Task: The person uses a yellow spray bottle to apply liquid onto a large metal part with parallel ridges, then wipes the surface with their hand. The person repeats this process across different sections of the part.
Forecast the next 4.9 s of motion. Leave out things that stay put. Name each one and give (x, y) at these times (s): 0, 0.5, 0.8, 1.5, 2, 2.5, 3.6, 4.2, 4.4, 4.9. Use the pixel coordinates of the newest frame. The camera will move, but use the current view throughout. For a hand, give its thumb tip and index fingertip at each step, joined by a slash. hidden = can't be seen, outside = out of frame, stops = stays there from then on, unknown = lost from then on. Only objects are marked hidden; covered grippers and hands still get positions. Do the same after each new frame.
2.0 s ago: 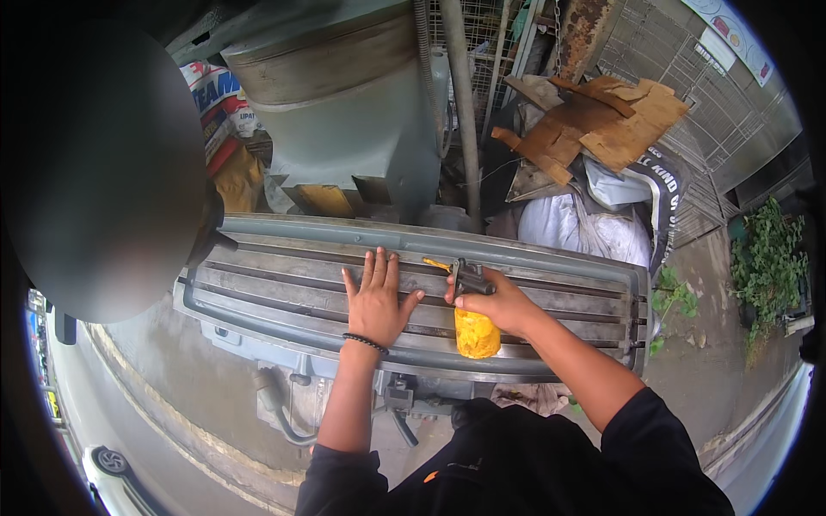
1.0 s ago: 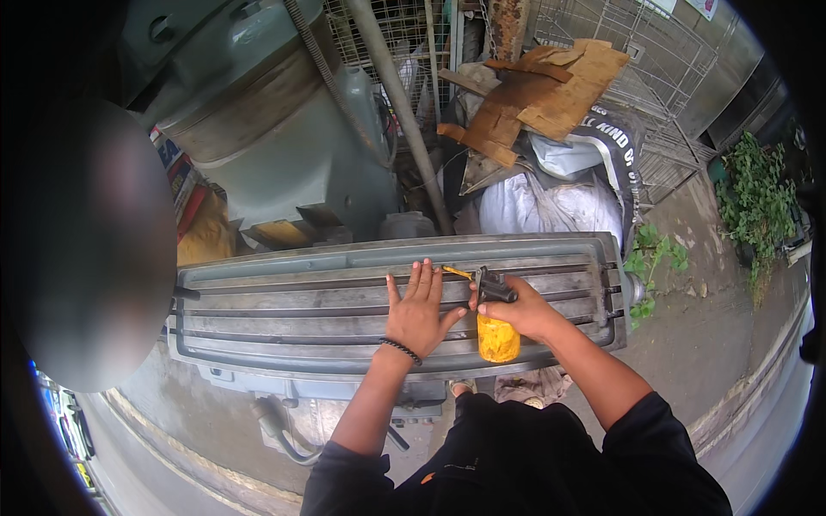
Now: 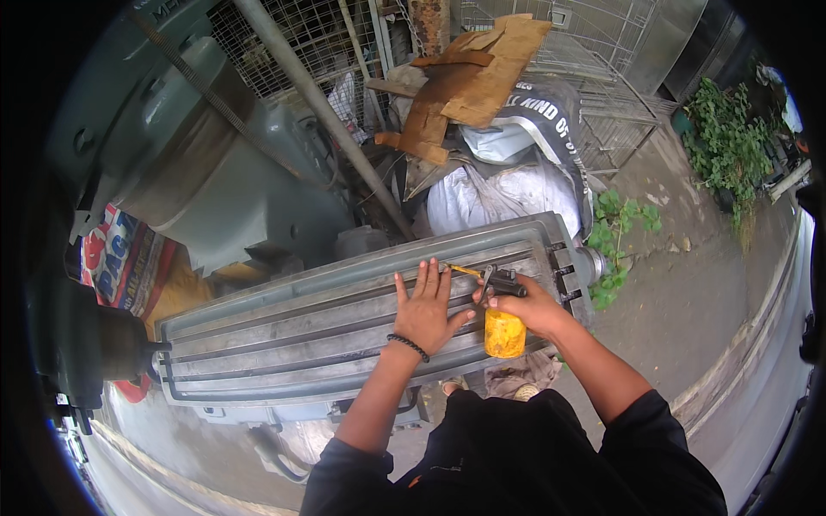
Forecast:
yellow pump oil can: (505, 322) (530, 315) (546, 308) (553, 317) (566, 311) (590, 325) (534, 361) (496, 370) (416, 359) (282, 334)
left hand: (470, 313)/(442, 269) (500, 312)/(476, 262) (516, 308)/(500, 259) (521, 318)/(516, 274) (537, 310)/(532, 267) (553, 302)/(533, 256) (318, 318)/(277, 302) (255, 326)/(225, 316) (279, 326)/(247, 308) (240, 336)/(222, 316)
right hand: (488, 301)/(482, 284) (516, 293)/(511, 278) (535, 285)/(526, 270) (539, 299)/(538, 277) (551, 292)/(552, 269) (584, 305)/(580, 287) (528, 345)/(513, 309) (485, 355)/(469, 323) (390, 345)/(376, 326) (254, 325)/(257, 317)

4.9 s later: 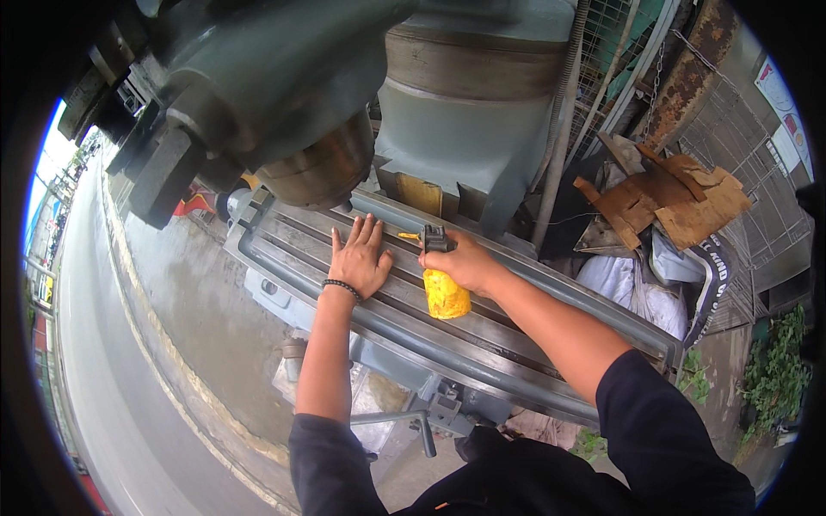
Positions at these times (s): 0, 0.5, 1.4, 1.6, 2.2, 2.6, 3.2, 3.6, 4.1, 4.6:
yellow pump oil can: (445, 285) (457, 272) (421, 264) (394, 255) (382, 231) (417, 252) (367, 226) (343, 207) (350, 208) (373, 221)
left hand: (387, 251)/(377, 218) (407, 260)/(393, 227) (372, 229)/(352, 206) (336, 229)/(324, 204) (351, 228)/(341, 211) (348, 215)/(343, 210) (318, 216)/(307, 200) stops
right hand: (425, 256)/(426, 249) (438, 243)/(436, 232) (402, 238)/(400, 228) (371, 233)/(373, 225) (357, 213)/(358, 208) (396, 227)/(392, 224) (340, 212)/(341, 206) (317, 197)/(318, 197) (322, 201)/(325, 195) (344, 214)/(346, 203)

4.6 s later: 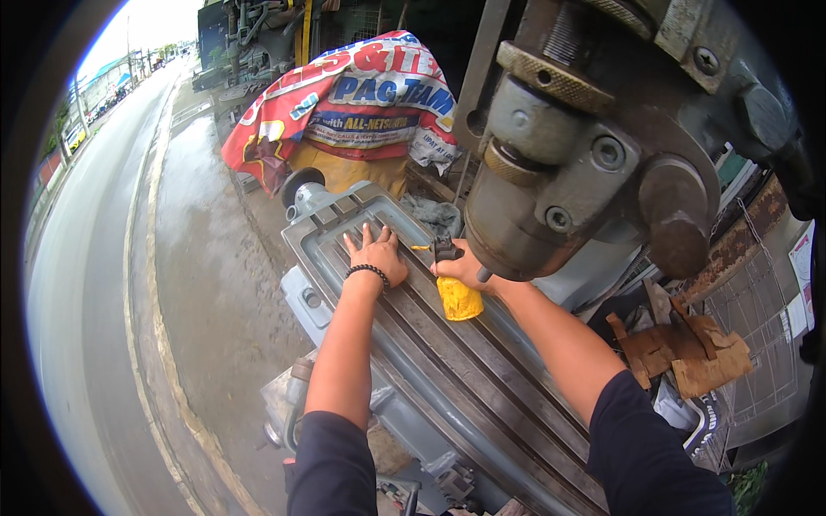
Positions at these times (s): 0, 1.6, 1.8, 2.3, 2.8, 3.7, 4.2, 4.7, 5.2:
yellow pump oil can: (457, 290) (597, 484) (605, 493) (620, 503) outside (600, 464) (586, 439) (576, 439) (596, 461)
left hand: (399, 262)/(391, 233) (395, 228)/(393, 213) (400, 228)/(397, 211) (481, 348)/(477, 308) (575, 458)/(578, 422) (537, 373)/(540, 339) unknown
right hand: (434, 271)/(437, 260) (603, 475)/(594, 443) (611, 484)/(603, 454) (628, 493)/(627, 468) outside/(646, 503) (608, 441)/(601, 429) (593, 412)/(586, 403) (583, 413)/(579, 404) (607, 438)/(602, 427)

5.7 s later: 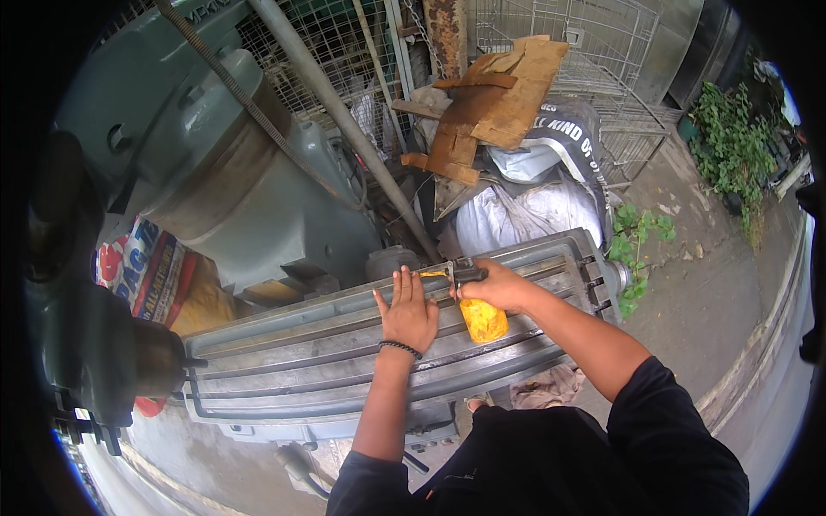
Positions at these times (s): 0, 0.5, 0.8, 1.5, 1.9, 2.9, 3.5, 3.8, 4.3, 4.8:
yellow pump oil can: (481, 312) (480, 314) (475, 325) (503, 317) (520, 314) (541, 309) (558, 304) (570, 301) (585, 297) (601, 292)
left hand: (430, 303)/(411, 273) (428, 300)/(410, 267) (421, 302)/(402, 266) (467, 295)/(448, 266) (483, 289)/(464, 256) (507, 284)/(495, 248) (529, 276)/(517, 239) (542, 275)/(530, 238) (558, 268)/(548, 233) (579, 263)/(568, 230)
right hand: (455, 294)/(458, 277) (456, 295)/(453, 268) (450, 305)/(444, 274) (485, 295)/(479, 265) (502, 287)/(500, 266) (524, 283)/(527, 256) (547, 278)/(550, 248) (556, 277)/(557, 250) (572, 272)/(572, 248) (591, 268)/(590, 243)

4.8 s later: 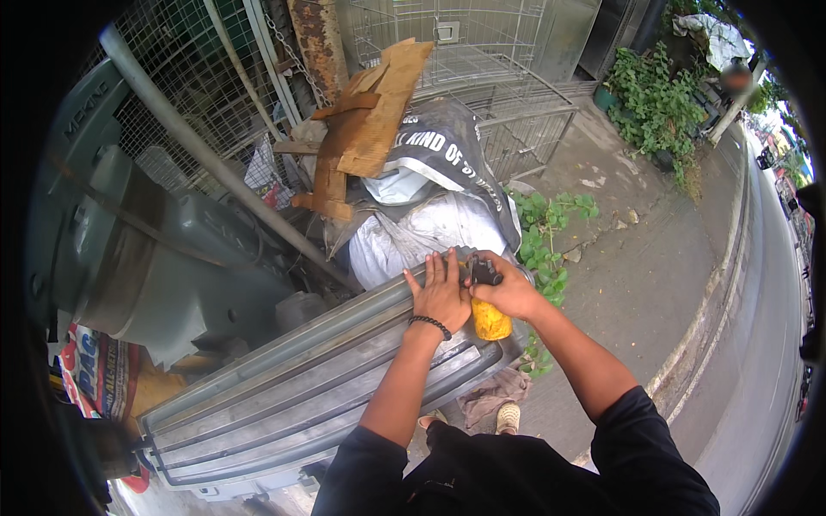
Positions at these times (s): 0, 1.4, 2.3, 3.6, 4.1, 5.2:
yellow pump oil can: (490, 312) (527, 334) (540, 380) (502, 398) (516, 408) (547, 429)
left hand: (462, 284)/(446, 251) (473, 287)/(461, 250) (464, 285)/(435, 256) (316, 335)/(319, 280) (369, 307)/(376, 254) (431, 233)/(427, 216)
right hand: (472, 290)/(471, 260) (519, 311)/(515, 280) (536, 366)/(533, 325) (502, 379)/(498, 337) (517, 390)/(518, 349) (551, 412)/(562, 375)

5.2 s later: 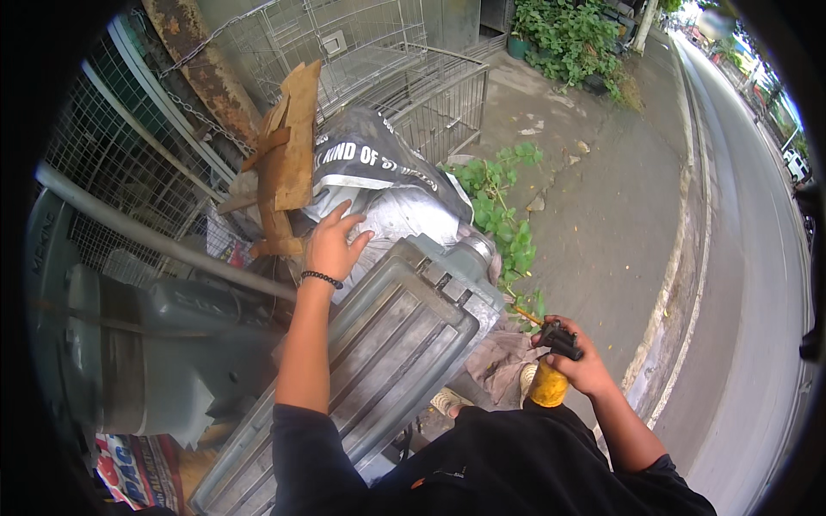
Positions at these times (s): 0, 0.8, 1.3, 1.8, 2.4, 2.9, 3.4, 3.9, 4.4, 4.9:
yellow pump oil can: (550, 378) (606, 316) (612, 311) (607, 311) (605, 318) (605, 322) (604, 326) (607, 328) (592, 338) (590, 346)
left hand: (372, 231)/(364, 217) (468, 282)/(425, 280) (428, 271)/(360, 276) (426, 276)/(354, 268) (417, 270)/(346, 265) unknown
right hand: (547, 360)/(546, 320) (597, 304)/(581, 276) (602, 300)/(587, 272) (599, 299)/(583, 270) (596, 309)/(580, 279) (594, 311)/(579, 282) (594, 316)/(578, 288) (597, 319)/(580, 287) (581, 335)/(557, 303) (579, 343)/(556, 312)

